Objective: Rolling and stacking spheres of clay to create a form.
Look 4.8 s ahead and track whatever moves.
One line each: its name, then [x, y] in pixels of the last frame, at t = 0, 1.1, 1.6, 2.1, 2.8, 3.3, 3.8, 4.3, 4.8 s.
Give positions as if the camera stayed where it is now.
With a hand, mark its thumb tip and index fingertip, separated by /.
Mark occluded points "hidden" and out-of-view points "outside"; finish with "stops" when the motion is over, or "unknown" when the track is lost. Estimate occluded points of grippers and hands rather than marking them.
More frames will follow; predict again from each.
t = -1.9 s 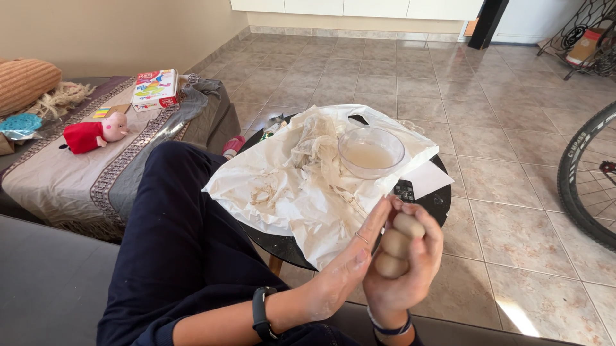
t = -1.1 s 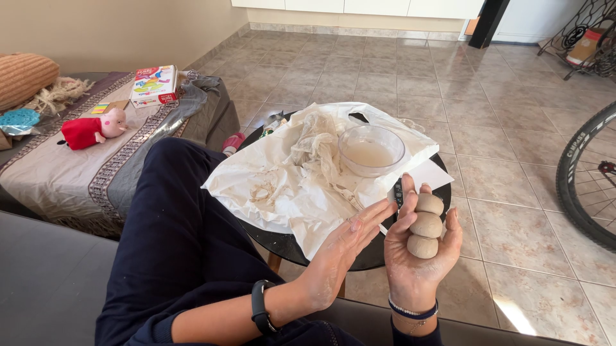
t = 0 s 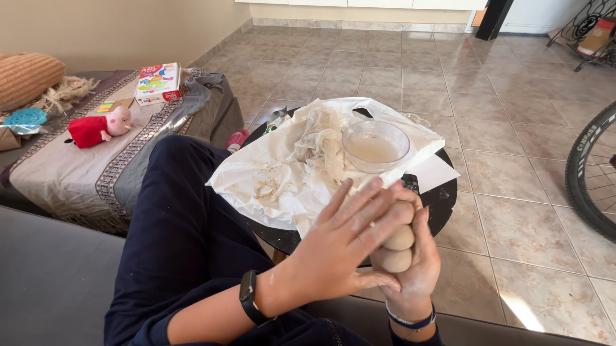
stack of three clay balls: [398, 237] [370, 227] [369, 225] [359, 220] [353, 231] [339, 215] [343, 218] [346, 219] [344, 214]
left hand: [395, 288]/[406, 215] [381, 251]/[370, 188] [380, 257]/[360, 185] [364, 233]/[344, 189] [368, 255]/[344, 201] [364, 245]/[321, 178] [366, 242]/[328, 182] [365, 240]/[331, 186] [357, 241]/[332, 181]
right hand: [432, 210]/[401, 193] [393, 235]/[368, 201] [405, 212]/[358, 210] [374, 236]/[358, 209] [410, 211]/[385, 205] [431, 233]/[371, 217] [443, 238]/[380, 226] [435, 247]/[377, 231] [366, 279]/[335, 241]

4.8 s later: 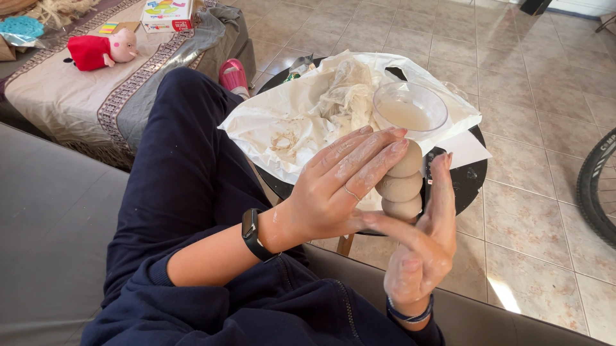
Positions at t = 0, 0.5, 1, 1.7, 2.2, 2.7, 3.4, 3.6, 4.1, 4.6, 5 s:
stack of three clay balls: [400, 183] [395, 172] [404, 186] [413, 205] [406, 198] [404, 193] [405, 186] [408, 189] [414, 203] [414, 181] [397, 184]
left hand: [405, 213]/[399, 143] [395, 203]/[390, 132] [401, 217]/[411, 144] [413, 226]/[432, 179] [399, 225]/[429, 166] [400, 224]/[415, 160] [398, 210]/[413, 154] [403, 216]/[417, 156] [410, 237]/[423, 170] [405, 210]/[420, 147] [393, 203]/[405, 146]
right hand: [422, 256]/[377, 210] [385, 199]/[413, 156] [420, 192]/[433, 155] [420, 211]/[410, 184] [419, 199]/[400, 180] [435, 197]/[390, 176] [396, 197]/[423, 157] [402, 197]/[435, 164] [462, 186]/[428, 149] [405, 193]/[418, 158] [393, 191]/[414, 163]

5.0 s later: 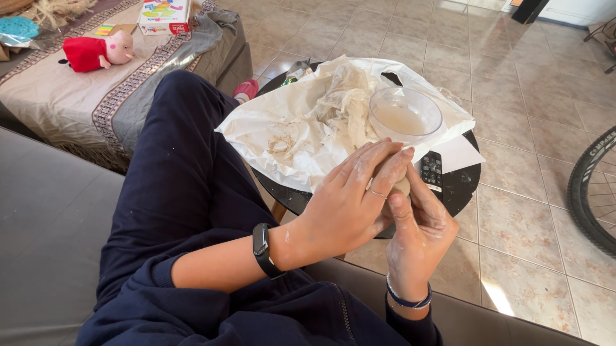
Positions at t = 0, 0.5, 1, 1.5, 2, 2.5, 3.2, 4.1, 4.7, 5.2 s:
stack of three clay balls: [397, 186] [397, 202] [399, 212] [404, 198] [412, 198] [414, 209] [411, 235] [400, 215] [406, 221] [396, 221]
left hand: [393, 206]/[406, 150] [400, 220]/[409, 170] [397, 225]/[417, 188] [406, 227]/[420, 162] [407, 209]/[419, 162] [410, 219]/[428, 181] [406, 231]/[430, 221] [409, 222]/[415, 186] [409, 225]/[421, 200] [401, 238]/[418, 213]
right hand: [393, 194]/[413, 167] [420, 198]/[410, 160] [429, 203]/[408, 184] [424, 197]/[409, 175] [407, 202]/[465, 168] [410, 211]/[437, 172] [443, 235]/[391, 180] [420, 213]/[431, 163] [436, 204]/[414, 186] [395, 189]/[377, 180]

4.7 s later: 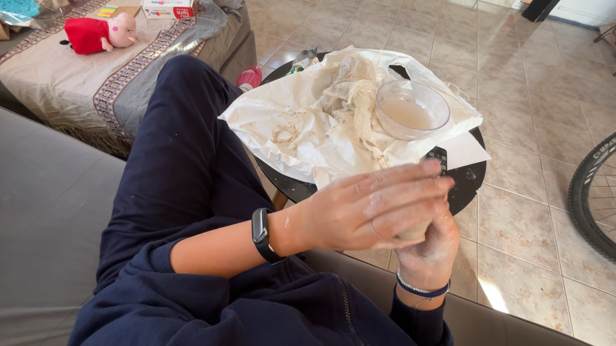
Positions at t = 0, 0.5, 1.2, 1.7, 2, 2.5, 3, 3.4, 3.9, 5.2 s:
stack of three clay balls: [414, 218] [403, 218] [387, 159] [391, 161] [396, 169] [389, 148] [390, 149] [398, 156] [397, 163] [473, 201]
left hand: [420, 223]/[435, 198] [411, 236]/[431, 211] [395, 175]/[393, 134] [383, 147]/[388, 136] [386, 178]/[394, 152] [377, 157]/[384, 129] [377, 157]/[382, 142] [382, 153]/[393, 134] [394, 165]/[392, 149] [403, 177]/[404, 166]
right hand: [443, 202]/[421, 183] [402, 186]/[384, 176] [412, 170]/[397, 141] [394, 171]/[403, 144] [416, 170]/[417, 155] [426, 166]/[415, 135] [398, 176]/[411, 143] [407, 171]/[424, 145] [405, 168]/[424, 131] [500, 234]/[484, 181]

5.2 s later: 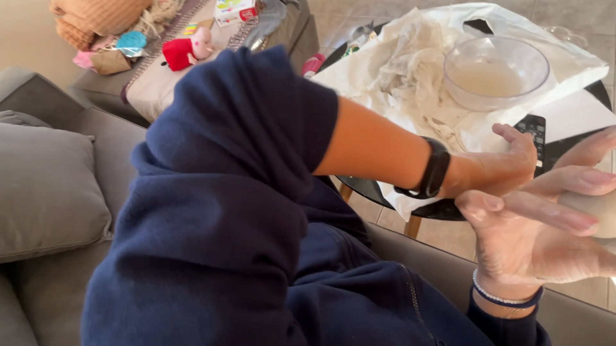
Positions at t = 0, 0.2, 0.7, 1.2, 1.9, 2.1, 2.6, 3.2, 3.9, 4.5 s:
stack of three clay balls: [595, 207] [604, 211] outside outside outside outside outside outside outside [478, 150]
left hand: [487, 168]/[488, 154] [488, 176]/[489, 161] [435, 174]/[432, 158] [495, 171]/[486, 148] [463, 137]/[462, 128] [466, 127]/[468, 125] [464, 132]/[466, 115] [491, 158]/[487, 128] [488, 155]/[486, 147] [458, 114]/[501, 135]
right hand: outside/[614, 177] outside/[612, 175] outside outside outside outside outside outside outside [429, 176]/[533, 113]

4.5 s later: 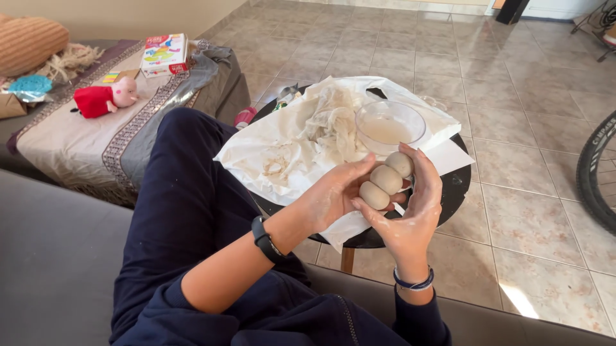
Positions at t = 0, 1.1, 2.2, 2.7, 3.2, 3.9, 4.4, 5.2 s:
stack of three clay balls: [386, 180] [373, 170] [374, 175] [367, 166] [363, 170] [352, 161] [353, 157] [343, 141]
left hand: [369, 152]/[400, 169] [362, 165]/[375, 145] [366, 177]/[379, 141] [366, 179]/[370, 131] [347, 151]/[373, 127] [325, 134]/[363, 116] [337, 137]/[361, 130] [327, 124]/[343, 113]
right hand: [353, 203]/[417, 152] [361, 198]/[434, 143] [376, 204]/[390, 153] [404, 213]/[392, 178] [332, 227]/[379, 165] [389, 232]/[386, 197] [399, 236]/[384, 207] [295, 269]/[276, 238]

